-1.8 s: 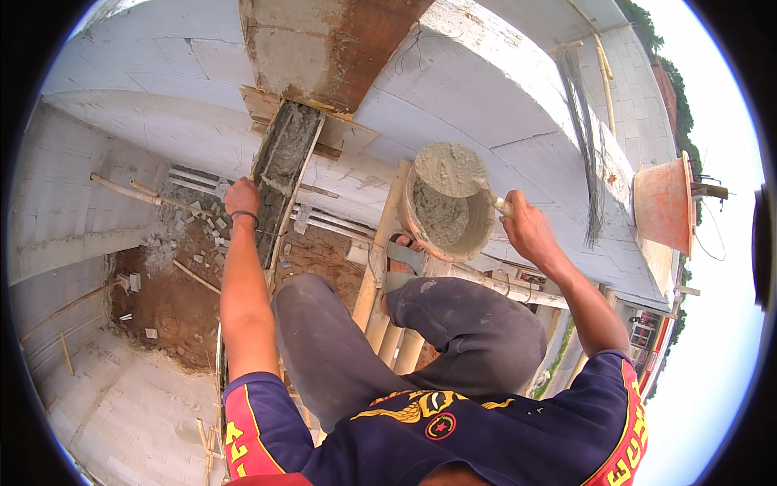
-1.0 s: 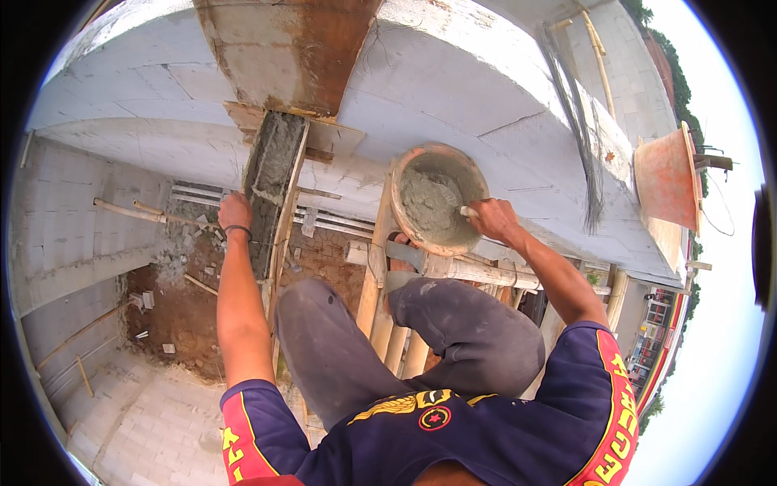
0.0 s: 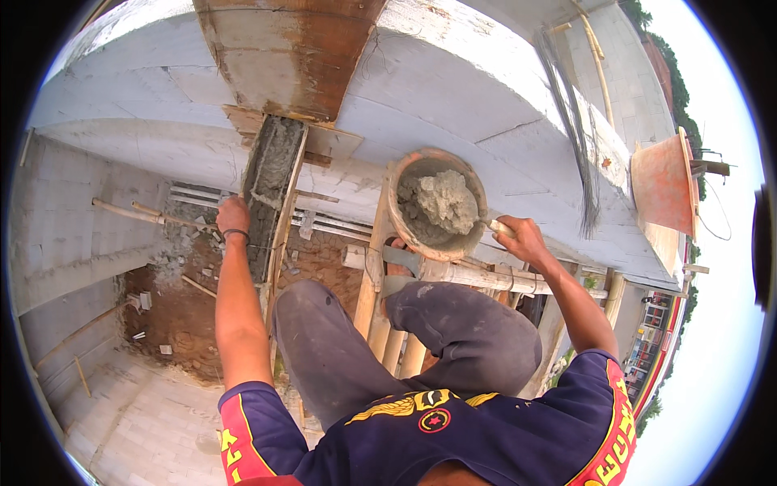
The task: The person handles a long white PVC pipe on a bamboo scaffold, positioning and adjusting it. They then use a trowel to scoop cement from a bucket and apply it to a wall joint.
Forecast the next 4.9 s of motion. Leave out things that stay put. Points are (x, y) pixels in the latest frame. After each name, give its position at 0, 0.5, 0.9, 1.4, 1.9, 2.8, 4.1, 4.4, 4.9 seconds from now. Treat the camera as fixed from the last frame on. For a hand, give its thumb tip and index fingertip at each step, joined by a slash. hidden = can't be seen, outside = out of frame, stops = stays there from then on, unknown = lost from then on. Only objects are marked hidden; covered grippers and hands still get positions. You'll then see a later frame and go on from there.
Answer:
wooden-handled cement trowel: (464, 211) (304, 170) (293, 171) (284, 154) (285, 154) (455, 218) (515, 207) (469, 190) (363, 159)
left hand: (241, 196)/(238, 203) (242, 195)/(240, 202) (243, 195)/(242, 201) (244, 197)/(242, 203) (245, 195)/(242, 202) (244, 194)/(243, 200) (298, 235)/(282, 223) (380, 336)/(350, 324) (388, 420)/(368, 418)
right hand: (499, 235)/(499, 222) (331, 186)/(331, 193) (318, 177)/(315, 190) (299, 159)/(299, 175) (300, 163)/(299, 179) (472, 244)/(473, 255) (499, 241)/(506, 239) (478, 234)/(484, 223) (407, 177)/(395, 161)

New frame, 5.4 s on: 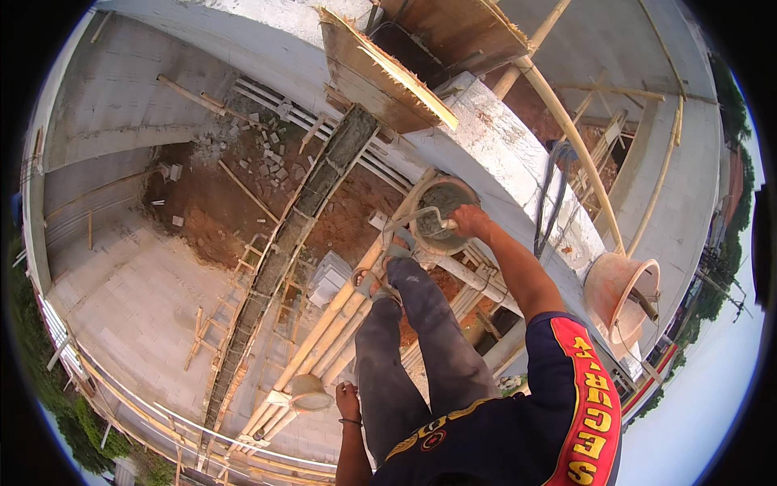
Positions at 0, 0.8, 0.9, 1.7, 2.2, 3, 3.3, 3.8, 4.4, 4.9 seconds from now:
wooden-handled cement trowel: (425, 217) (374, 299) (369, 315) (263, 385) outside (466, 53) (443, 136) (480, 120) (489, 77) (450, 139)
orange bucket of cement: (443, 214) (372, 338) (367, 353) (373, 339) (420, 174) (410, 128) (408, 127) (398, 144) (408, 135) (407, 132)
left hand: (347, 379)/(348, 380) (315, 375)/(333, 361) (308, 381)/(330, 364) (280, 405)/(317, 372) (291, 287)/(334, 221) (363, 138)/(371, 163) (374, 149)/(390, 173) (346, 194)/(360, 219) (370, 177)/(385, 207) (378, 169)/(387, 180)
right hand: (458, 230)/(454, 218) (398, 387)/(403, 365) (385, 409)/(390, 383) (357, 453)/(363, 418) (346, 349)/(368, 287) (522, 103)/(526, 94) (481, 143)/(483, 142) (559, 156)/(548, 130) (555, 101)/(542, 97) (497, 148)/(491, 139)

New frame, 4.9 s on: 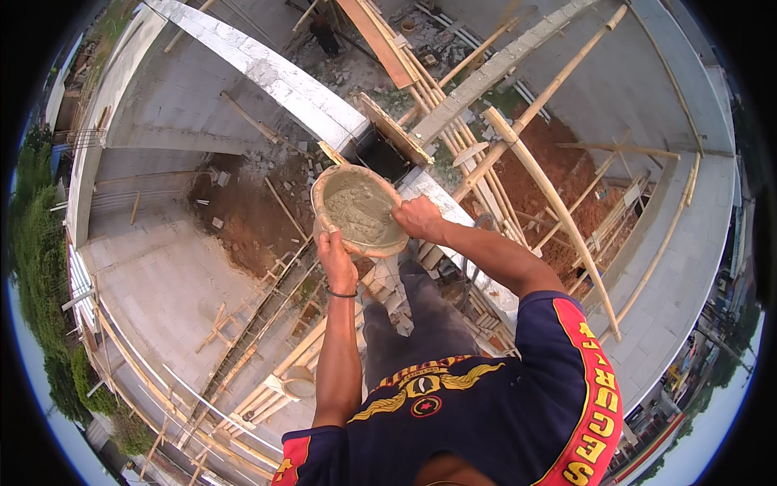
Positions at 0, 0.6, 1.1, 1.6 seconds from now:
wooden-handled cement trowel: (381, 215) (378, 206) (384, 192) (368, 212)
right hand: (407, 221)/(407, 215) (416, 208)/(414, 199) (418, 191)/(418, 187) (394, 214)/(395, 209)

